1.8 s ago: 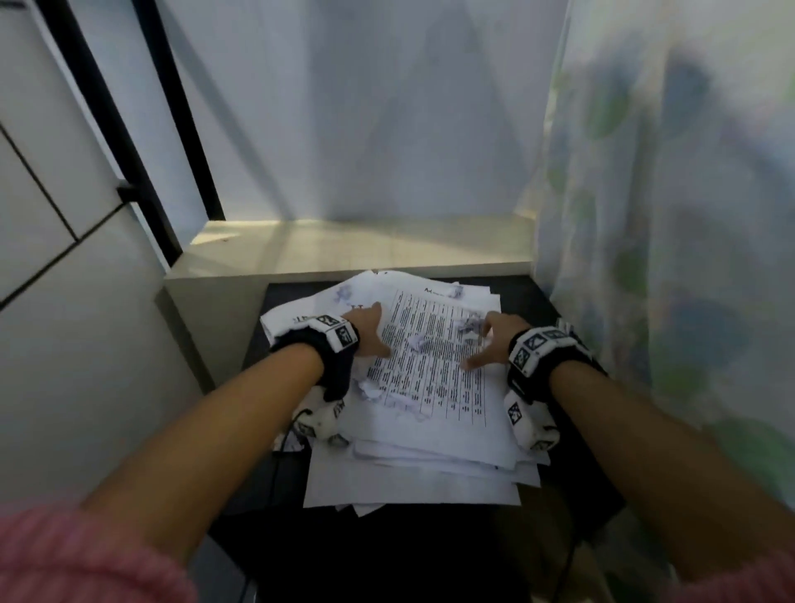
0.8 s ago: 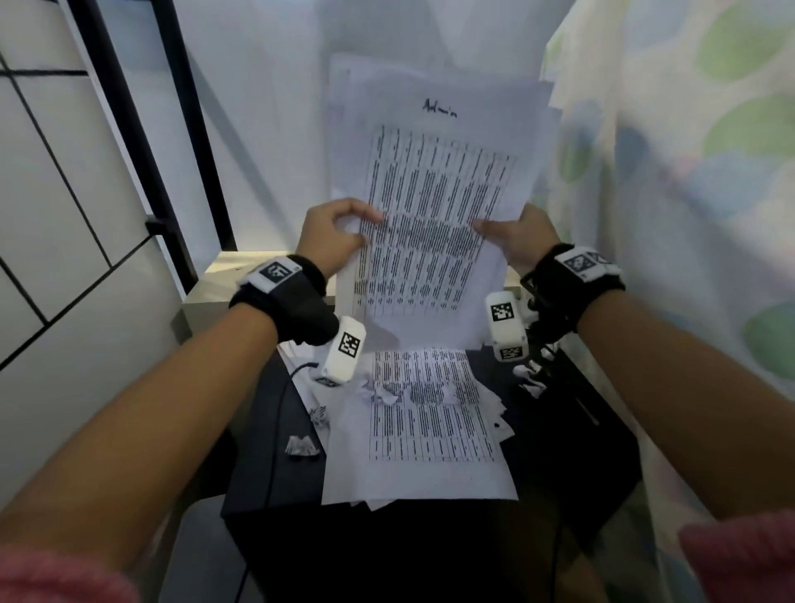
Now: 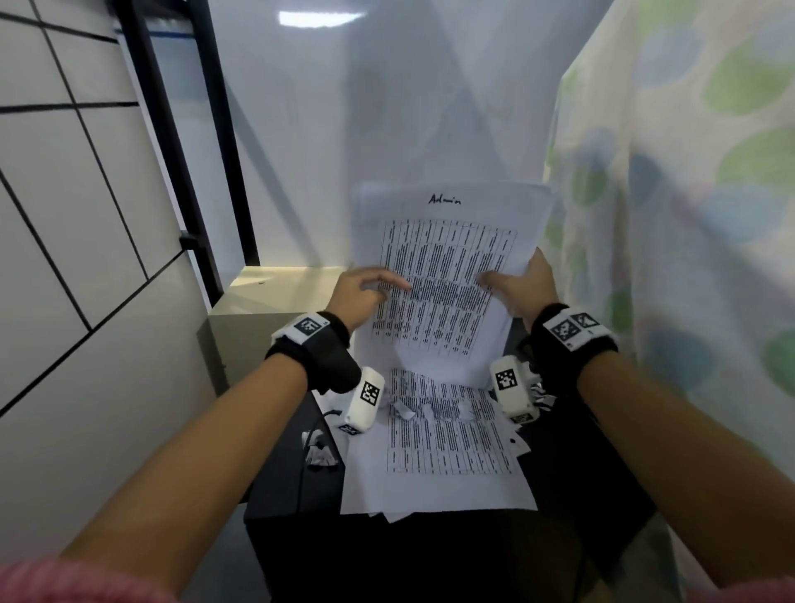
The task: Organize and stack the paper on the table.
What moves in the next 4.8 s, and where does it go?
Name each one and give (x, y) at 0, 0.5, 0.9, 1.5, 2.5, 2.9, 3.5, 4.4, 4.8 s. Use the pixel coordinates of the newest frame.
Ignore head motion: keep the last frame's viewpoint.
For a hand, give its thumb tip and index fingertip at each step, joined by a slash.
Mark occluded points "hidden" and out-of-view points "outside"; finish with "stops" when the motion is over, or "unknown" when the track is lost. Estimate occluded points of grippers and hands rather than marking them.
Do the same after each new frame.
stack of printed paper sheets: (441, 286) (448, 280) (494, 249) (492, 279) (492, 251) (474, 213) (419, 285) (433, 274) (480, 250)
left hand: (381, 301)/(411, 287) (362, 359)/(357, 352) (379, 398)/(355, 377) (363, 383)/(356, 381) (373, 289)/(398, 277) (408, 239)/(402, 219) (355, 289)/(341, 258) (353, 353)/(327, 338) (356, 380)/(308, 354)
right hand: (475, 273)/(498, 247) (492, 284)/(495, 285) (540, 255)/(545, 252) (539, 290)/(552, 289) (528, 271)/(526, 273) (502, 240)/(510, 236) (460, 283)/(463, 275) (468, 282)/(476, 279) (509, 260)/(522, 253)

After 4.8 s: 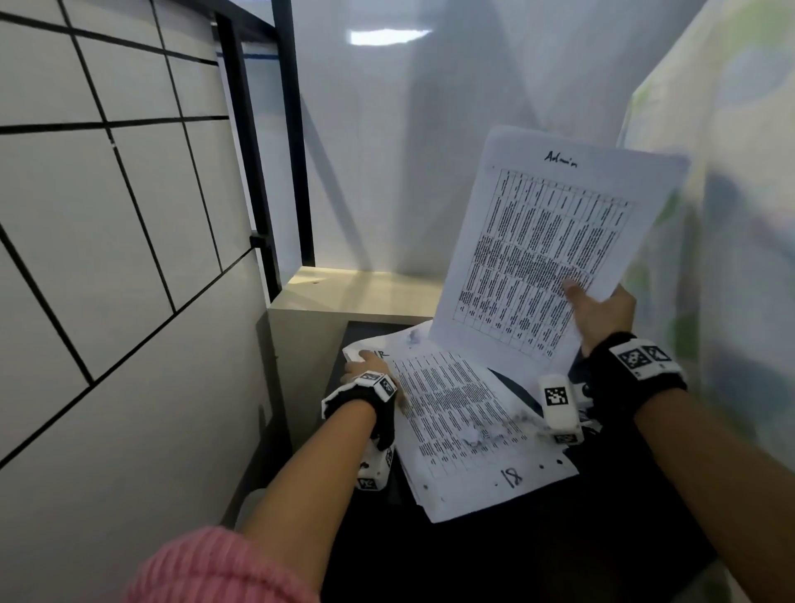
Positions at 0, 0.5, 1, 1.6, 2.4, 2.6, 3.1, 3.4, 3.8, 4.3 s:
stack of printed paper sheets: (534, 264) (550, 274) (531, 250) (491, 236) (435, 288) stops
left hand: (400, 382)/(356, 352) (410, 386)/(408, 370) (426, 292)/(433, 269) (437, 245)/(426, 230) (406, 270)/(390, 252) (403, 250)/(387, 232) (394, 272)/(379, 253) (374, 252)/(358, 214) (386, 254)/(364, 225) (383, 250)/(373, 232)
right hand: (564, 275)/(578, 269) (576, 287)/(585, 282) (572, 255)/(579, 249) (514, 235)/(524, 240) (465, 280)/(476, 268) (474, 258)/(516, 232) (459, 272)/(481, 253) (462, 270)/(477, 257) (459, 282)/(497, 251) (413, 233)/(398, 156)

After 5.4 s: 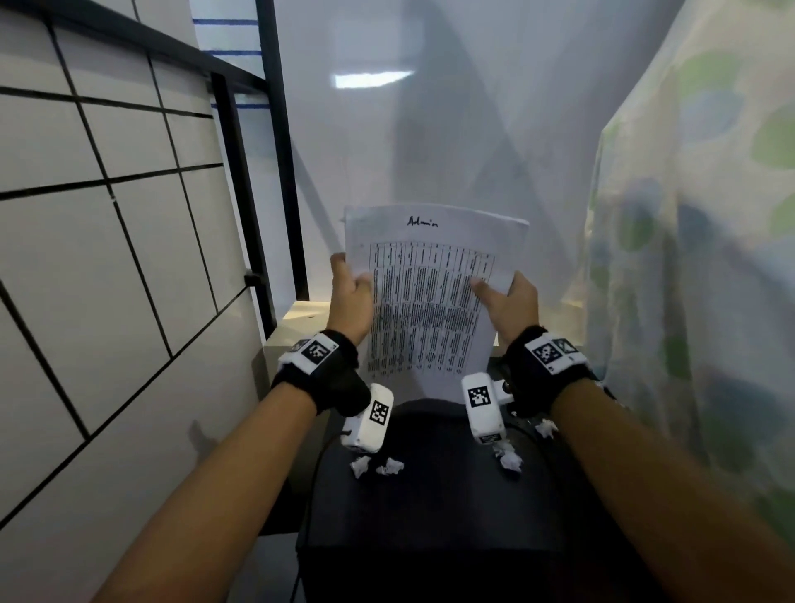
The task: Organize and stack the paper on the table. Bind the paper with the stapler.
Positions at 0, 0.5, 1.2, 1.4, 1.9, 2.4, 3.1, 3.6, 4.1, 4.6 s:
stack of printed paper sheets: (425, 308) (423, 332) (419, 330) (422, 327) (422, 329) (428, 333) (430, 339) (427, 340) (422, 348) (419, 346)
black stapler: (656, 463) (656, 463) (656, 463) (656, 463) (642, 451) (567, 163) (364, 191) (350, 175) (365, 179) (562, 220)
left hand: (363, 274)/(353, 251) (364, 332)/(364, 321) (371, 258)/(352, 248) (372, 256)/(355, 247) (376, 258)/(361, 245) (375, 262)/(367, 247) (381, 265)/(375, 255) (380, 279)/(384, 266) (386, 275)/(392, 263) (391, 266)/(383, 246)
right hand: (473, 281)/(480, 274) (461, 339)/(469, 322) (537, 384)/(546, 353) (633, 441)/(652, 417) (605, 439)/(626, 446) (519, 154)/(540, 142) (345, 177)/(364, 168) (342, 178)/(351, 197) (353, 180)/(363, 199) (561, 194)/(560, 199)

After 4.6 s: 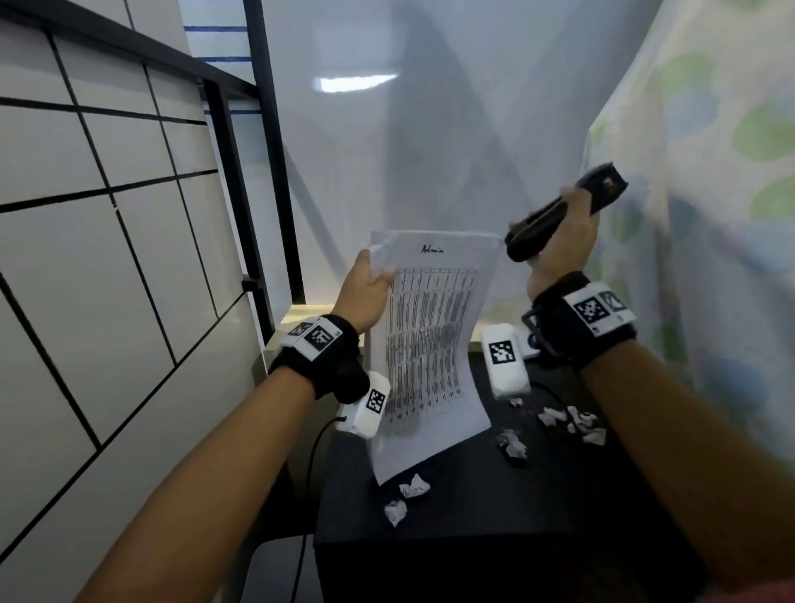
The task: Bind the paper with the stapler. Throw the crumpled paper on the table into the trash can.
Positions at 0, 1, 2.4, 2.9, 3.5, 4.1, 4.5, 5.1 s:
stack of printed paper sheets: (425, 342) (436, 283) (348, 398) (403, 442) (415, 425) stops
black stapler: (565, 214) hidden (686, 464) (686, 464) (686, 464) hidden hidden hidden
left hand: (395, 265)/(385, 246) (387, 194)/(368, 163) (282, 473)/(289, 465) (346, 482)/(355, 487) (370, 469)/(347, 458) (487, 428)/(486, 408) (510, 443)/(503, 418) (504, 429)/(494, 414)
right hand: (557, 190)/(557, 195) (543, 360)/(573, 323) (402, 502)/(399, 458) (501, 444)/(503, 428) (492, 493)/(488, 461) (538, 454)/(534, 442) (547, 410)/(535, 403) (533, 413)/(527, 414)

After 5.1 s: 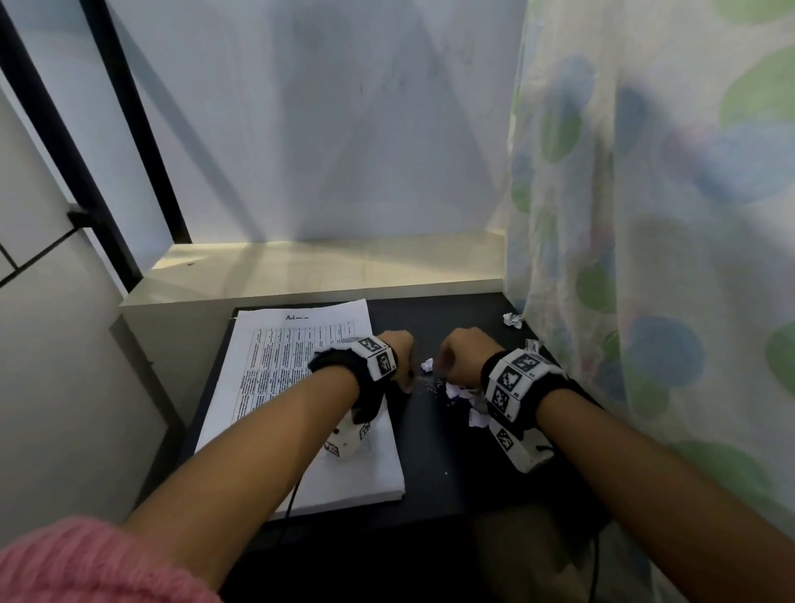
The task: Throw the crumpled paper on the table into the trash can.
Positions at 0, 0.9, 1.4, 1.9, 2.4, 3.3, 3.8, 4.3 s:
left hand: (412, 389)/(405, 371) (438, 370)/(436, 365) (448, 366)/(447, 365) (415, 338)/(415, 343) (352, 313)/(347, 316) unknown
right hand: (444, 371)/(438, 371) (458, 398)/(461, 381) (467, 378)/(461, 368) (448, 354)/(449, 349) (433, 398)/(404, 363) unknown

